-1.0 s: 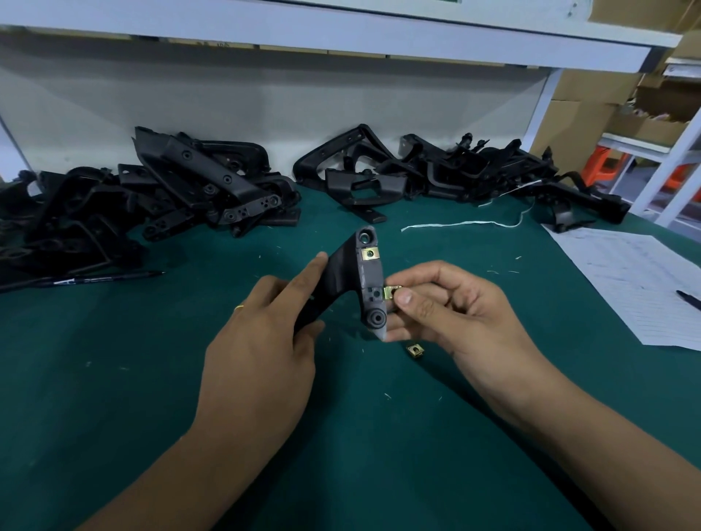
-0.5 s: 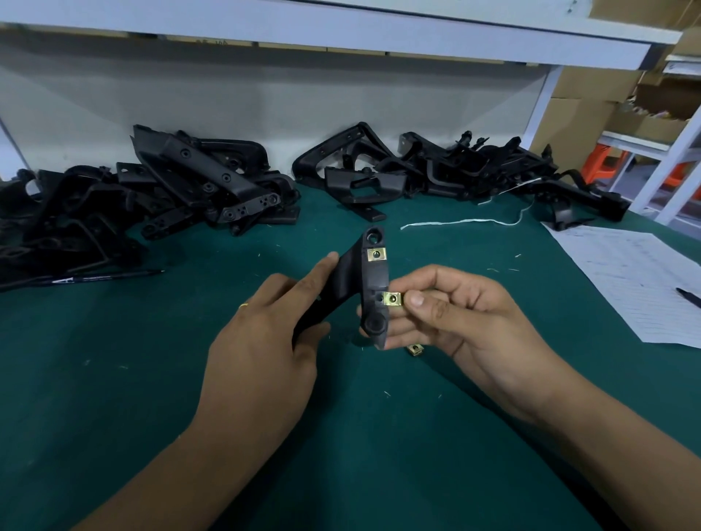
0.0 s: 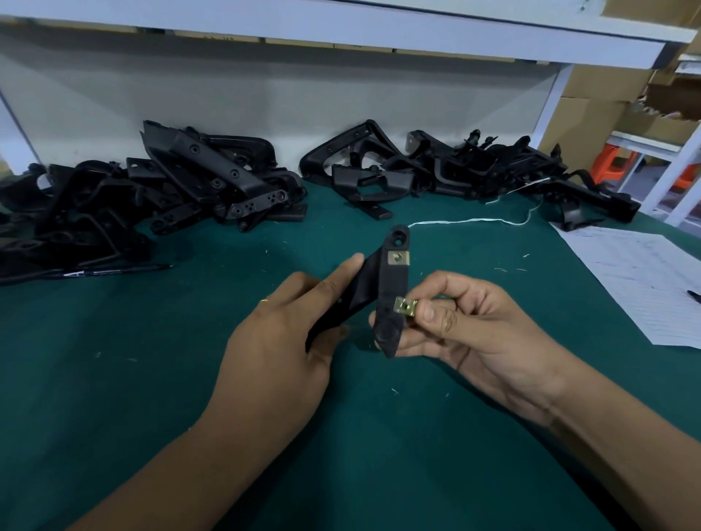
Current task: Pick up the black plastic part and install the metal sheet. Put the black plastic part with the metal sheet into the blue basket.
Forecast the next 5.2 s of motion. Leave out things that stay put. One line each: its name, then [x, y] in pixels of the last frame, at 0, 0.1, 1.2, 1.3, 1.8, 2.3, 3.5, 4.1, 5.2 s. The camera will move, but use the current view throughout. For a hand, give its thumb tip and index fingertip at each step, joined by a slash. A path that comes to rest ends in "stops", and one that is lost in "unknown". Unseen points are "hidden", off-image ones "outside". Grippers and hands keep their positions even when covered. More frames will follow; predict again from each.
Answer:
black plastic bracket: [210, 168] [210, 168] [210, 168] [210, 168] [210, 168] [210, 168] [251, 214] [364, 298] [350, 325]
small brass metal clip: [422, 348] [422, 348] [422, 348] [422, 348] [422, 348] [422, 348] [422, 348] [422, 348] [413, 324]
right hand: [413, 312]/[401, 309] [407, 315]/[387, 304] unknown

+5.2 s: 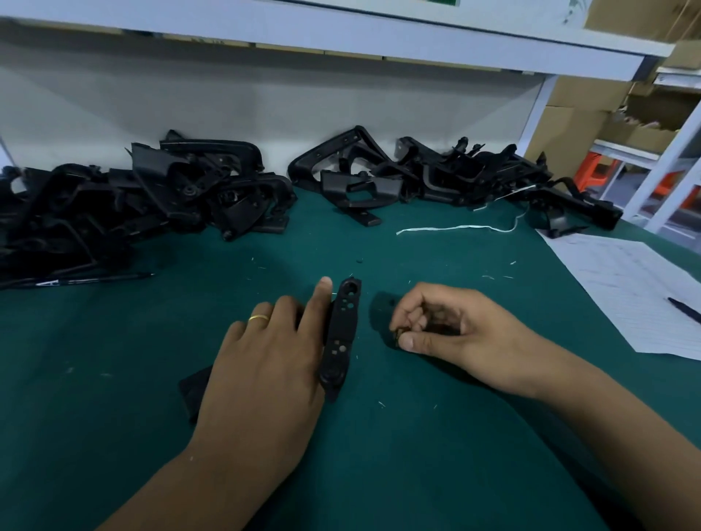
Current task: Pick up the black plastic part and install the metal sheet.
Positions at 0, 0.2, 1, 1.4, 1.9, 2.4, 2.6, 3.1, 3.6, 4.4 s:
black plastic bracket: [335, 337] [338, 340] [340, 334] [343, 338] [344, 336] [343, 334] [350, 341] [328, 312] [335, 319] [337, 312]
small brass metal clip: [401, 334] [400, 328] [397, 294] [386, 297] [372, 304] [371, 305] [371, 313] [334, 282] [344, 289] [347, 281]
small brass metal clip: hidden hidden [384, 345] [384, 345] [384, 345] [384, 345] [384, 345] [384, 345] [384, 329] [362, 322]
left hand: [338, 342]/[325, 275] [334, 338]/[325, 265] [324, 343]/[328, 268] [321, 341]/[333, 261] [319, 337]/[332, 262] [320, 346]/[339, 268] [322, 352]/[346, 276] [320, 318]/[308, 253] [319, 326]/[312, 261] [315, 327]/[313, 255]
right hand: [401, 343]/[401, 334] [401, 329]/[401, 319] [400, 292]/[400, 288] [391, 295]/[387, 295] [376, 309]/[372, 300] [381, 310]/[369, 303] [379, 319]/[374, 312] [391, 341]/[389, 333] [389, 331]/[395, 325] [368, 333]/[363, 317]

